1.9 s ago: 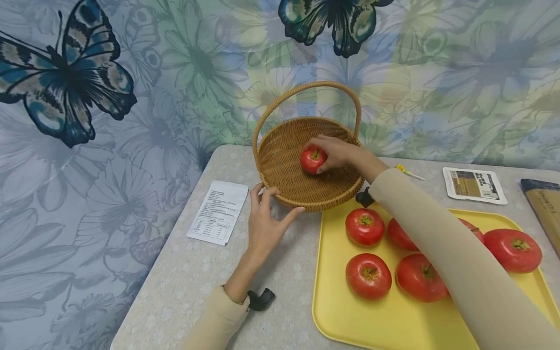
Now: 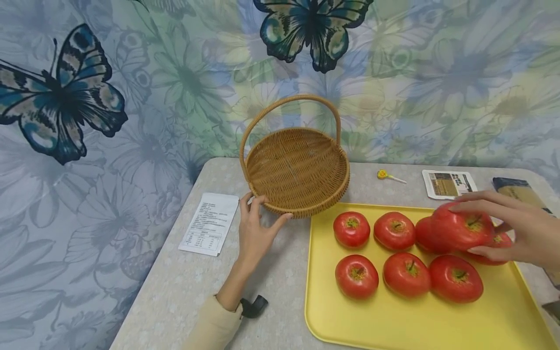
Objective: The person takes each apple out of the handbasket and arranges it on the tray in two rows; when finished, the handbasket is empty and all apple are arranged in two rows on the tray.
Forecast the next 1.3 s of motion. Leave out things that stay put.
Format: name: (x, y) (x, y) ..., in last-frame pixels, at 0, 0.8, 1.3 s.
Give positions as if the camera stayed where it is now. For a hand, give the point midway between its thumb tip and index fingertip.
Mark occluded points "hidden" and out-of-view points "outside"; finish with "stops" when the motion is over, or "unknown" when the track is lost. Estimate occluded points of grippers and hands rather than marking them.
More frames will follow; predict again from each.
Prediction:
red apple: (462, 227) (512, 288) (510, 291)
right hand: (451, 233) (496, 291) (496, 292)

